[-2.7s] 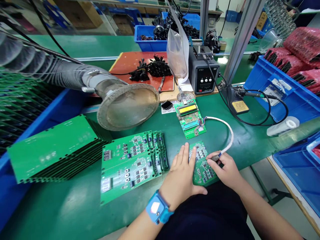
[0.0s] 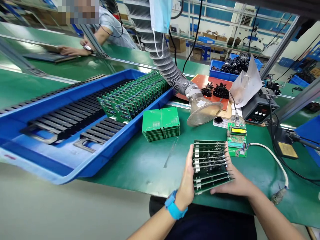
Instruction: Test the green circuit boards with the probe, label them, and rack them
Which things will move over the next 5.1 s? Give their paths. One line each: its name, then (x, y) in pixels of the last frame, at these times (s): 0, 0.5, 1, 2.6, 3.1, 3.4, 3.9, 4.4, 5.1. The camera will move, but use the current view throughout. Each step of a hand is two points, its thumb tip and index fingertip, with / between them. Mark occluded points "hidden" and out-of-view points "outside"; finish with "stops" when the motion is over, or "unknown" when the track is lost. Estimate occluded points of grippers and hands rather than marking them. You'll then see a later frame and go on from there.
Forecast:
stack of green circuit boards: (211, 167) (211, 160) (230, 174) (230, 160) stops
roll of white labels: outside outside outside outside outside outside (220, 202) (217, 197) (203, 206)
left hand: (188, 163)/(190, 144) (187, 158)/(195, 143) (145, 127)/(147, 128) unknown
right hand: (210, 190)/(227, 144) (210, 178)/(225, 146) (233, 184)/(221, 190) outside outside outside (266, 213)/(259, 211) outside/(260, 182) (212, 211)/(211, 213)

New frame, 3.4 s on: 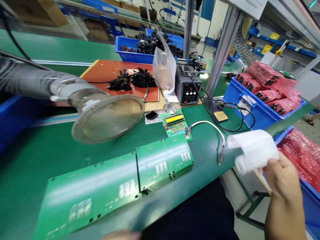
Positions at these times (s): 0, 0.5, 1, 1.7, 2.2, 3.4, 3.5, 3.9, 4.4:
roll of white labels: (254, 151) (172, 212) (166, 210) (148, 239) outside outside outside (139, 232) (139, 231)
right hand: (265, 158)/(259, 158) (205, 194)/(203, 193) outside/(190, 173) outside outside/(122, 229) (64, 193)/(68, 191) (67, 184)/(53, 180) (117, 171)/(104, 165) (94, 211)/(82, 212)

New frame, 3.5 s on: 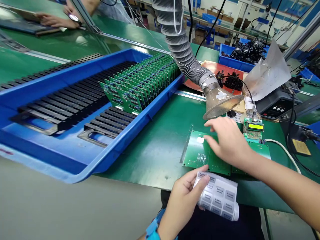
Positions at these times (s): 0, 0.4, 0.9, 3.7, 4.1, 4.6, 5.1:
roll of white labels: (218, 195) (220, 191) (225, 191) (175, 225) (176, 197) (176, 189) (185, 189)
green circuit board: (202, 152) (202, 152) (202, 152) (188, 142) (160, 139) (164, 138) (164, 138)
green circuit board: (255, 152) (255, 152) (255, 152) (187, 139) (160, 138) (164, 137) (164, 137)
left hand: (211, 174)/(209, 167) (208, 171)/(211, 172) (212, 175)/(217, 183) (162, 239)/(176, 225) (169, 191)/(175, 188) (170, 184)/(177, 177) (175, 181)/(181, 184)
right hand: (210, 135)/(206, 129) (223, 142)/(219, 134) (224, 160)/(218, 156) (199, 161)/(194, 142) (169, 155)/(162, 132) (185, 178)/(186, 180) (194, 183)/(189, 176)

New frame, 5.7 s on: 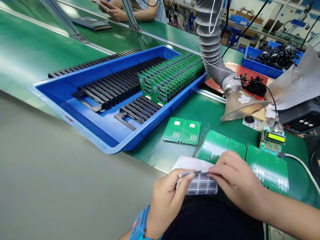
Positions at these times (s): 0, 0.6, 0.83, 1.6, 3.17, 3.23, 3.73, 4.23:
roll of white labels: (198, 178) (206, 194) (210, 196) (234, 194) hidden hidden hidden (179, 208)
green circuit board: (267, 169) (267, 169) (267, 169) (267, 169) (267, 169) (267, 169) (274, 164) (211, 142)
left hand: (190, 174)/(193, 179) (200, 178)/(197, 194) (205, 180)/(203, 196) (226, 178)/(223, 195) unknown
right hand: (213, 174)/(207, 179) (219, 140)/(221, 145) (226, 137)/(226, 132) (235, 165)/(230, 164) (281, 161)/(276, 154) (280, 162)/(275, 155) (267, 187)/(272, 170) (215, 163)/(216, 145)

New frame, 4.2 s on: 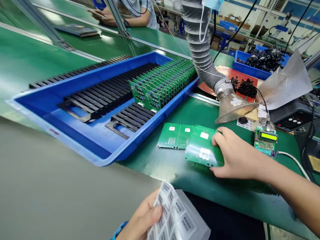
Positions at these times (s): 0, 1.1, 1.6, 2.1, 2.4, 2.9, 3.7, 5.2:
roll of white labels: (178, 217) (204, 187) (205, 188) (205, 194) (207, 198) (220, 201) (226, 194) hidden
green circuit board: (206, 146) (179, 134) stops
left hand: (165, 206)/(174, 199) (198, 179)/(200, 180) (197, 174)/(196, 186) (198, 176)/(199, 182) (200, 179)/(201, 182) (209, 180)/(207, 194) (217, 181)/(220, 189) unknown
right hand: (212, 166)/(212, 148) (209, 182)/(208, 189) (218, 169)/(218, 177) (215, 144)/(215, 149) (223, 140)/(221, 135) (233, 151)/(229, 146) (222, 177)/(219, 179) (272, 160)/(266, 154)

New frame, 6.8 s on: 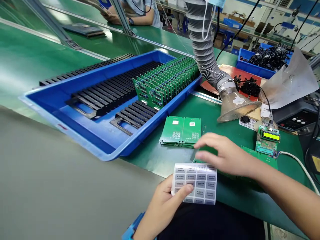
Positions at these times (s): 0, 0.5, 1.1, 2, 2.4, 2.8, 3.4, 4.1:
roll of white labels: (196, 183) (206, 185) (203, 182) (212, 193) (223, 193) (222, 198) (222, 199) (215, 200)
left hand: (192, 182)/(194, 183) (199, 174)/(203, 180) (197, 171)/(199, 179) (204, 178)/(208, 184) (213, 178)/(212, 193) (212, 176)/(207, 196) (218, 177)/(214, 186) (213, 177)/(210, 178)
right hand: (194, 157)/(192, 151) (211, 179)/(202, 181) (221, 147)/(221, 152) (233, 149)/(229, 143) (219, 172)/(216, 170) (249, 148)/(248, 153) (265, 151)/(262, 145) (264, 186)/(270, 175)

